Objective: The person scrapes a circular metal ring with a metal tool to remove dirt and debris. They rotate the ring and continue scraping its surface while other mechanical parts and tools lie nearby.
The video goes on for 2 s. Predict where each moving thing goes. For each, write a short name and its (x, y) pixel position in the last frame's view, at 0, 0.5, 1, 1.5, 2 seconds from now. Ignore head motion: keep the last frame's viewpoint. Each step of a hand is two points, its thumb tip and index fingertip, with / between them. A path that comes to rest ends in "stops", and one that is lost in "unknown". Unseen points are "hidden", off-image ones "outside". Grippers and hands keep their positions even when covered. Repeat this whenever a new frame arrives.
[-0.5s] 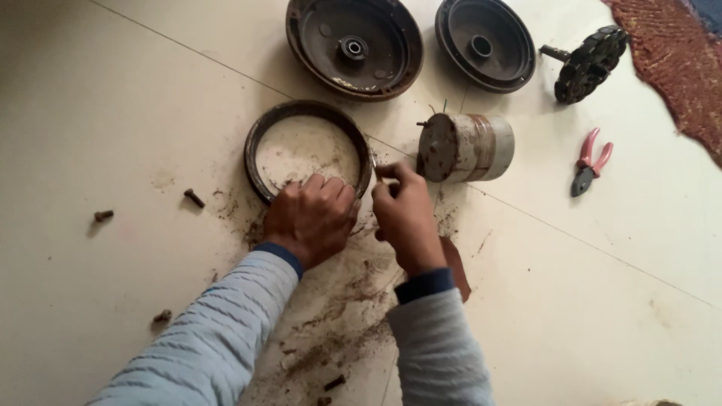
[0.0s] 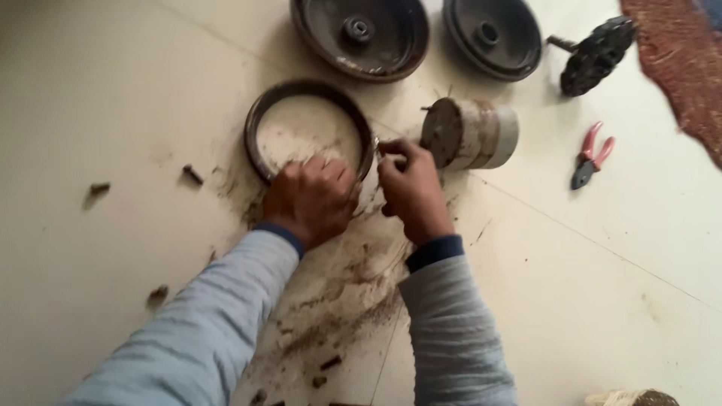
dark circular metal ring: (308, 138) (310, 138) (307, 139) (312, 135) (295, 119)
small metal scraping tool: (379, 152) (381, 170) (381, 169) (397, 177) (362, 187)
left hand: (355, 186)/(340, 188) (357, 186)/(339, 187) (357, 187)/(341, 188) (365, 181)/(337, 183) (324, 178)/(306, 166)
right hand: (380, 169)/(375, 157) (380, 171)/(378, 158) (380, 177)/(379, 164) (393, 187)/(395, 169) (366, 192)/(365, 180)

